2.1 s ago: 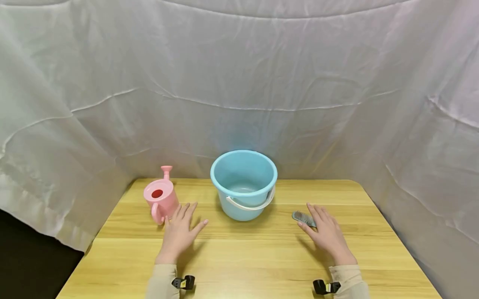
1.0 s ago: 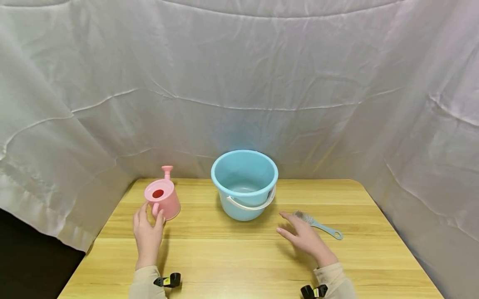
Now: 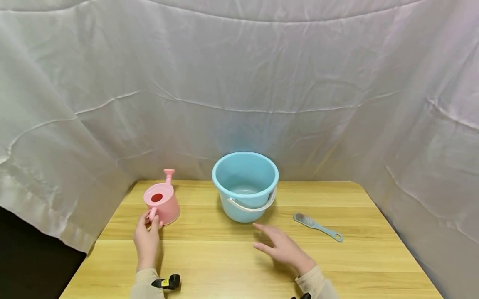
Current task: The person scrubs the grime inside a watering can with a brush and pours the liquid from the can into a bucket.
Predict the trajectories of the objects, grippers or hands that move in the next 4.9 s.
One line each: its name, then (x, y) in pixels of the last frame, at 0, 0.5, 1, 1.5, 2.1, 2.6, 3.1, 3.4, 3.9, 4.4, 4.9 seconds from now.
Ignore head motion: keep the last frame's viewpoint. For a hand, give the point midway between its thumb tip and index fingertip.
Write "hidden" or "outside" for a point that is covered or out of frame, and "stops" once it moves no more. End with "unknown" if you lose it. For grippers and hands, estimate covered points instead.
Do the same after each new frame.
pink watering can: (162, 203) (159, 208) (156, 211) (157, 213) (161, 218) (165, 223) (169, 227) (171, 229) (180, 232) (199, 234) (218, 236)
left hand: (156, 212) (145, 216) (138, 218) (139, 220) (143, 224) (147, 229) (148, 232) (151, 234) (160, 237) (179, 239) (199, 239)
right hand: (255, 234) (245, 240) (232, 240) (215, 228) (209, 218) (204, 218) (200, 220) (202, 221) (212, 226) (231, 231) (252, 234)

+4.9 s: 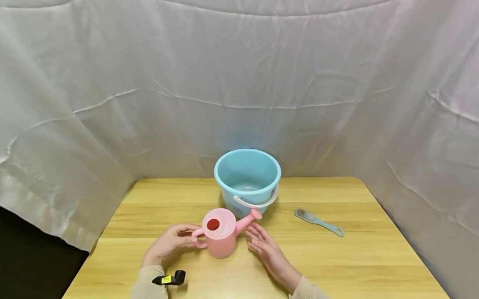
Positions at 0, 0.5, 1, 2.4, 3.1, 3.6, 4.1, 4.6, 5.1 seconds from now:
pink watering can: (220, 233) (238, 236) (253, 243) (260, 247) stops
left hand: (201, 237) (219, 238) (233, 245) (240, 249) stops
right hand: (254, 231) (272, 234) (289, 240) (348, 214) (341, 224) (338, 227) (337, 227) (338, 227) (334, 230)

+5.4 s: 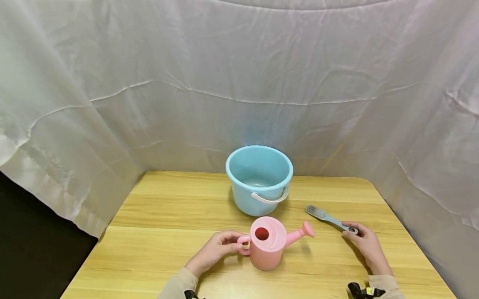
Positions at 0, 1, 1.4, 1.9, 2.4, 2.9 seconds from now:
light blue scrub brush: (332, 220) (337, 210) (343, 206) (343, 204) (335, 200) (312, 209)
right hand: (344, 226) (352, 216) (360, 213) (365, 208) (361, 202) (332, 204)

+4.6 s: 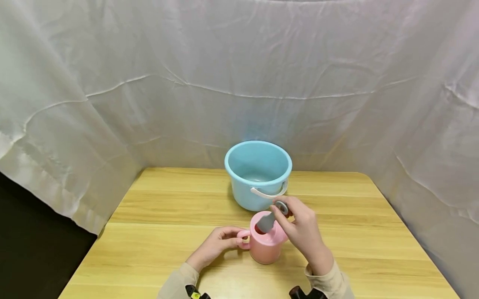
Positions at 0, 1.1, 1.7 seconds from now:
right hand: (274, 205) (263, 205) (261, 216)

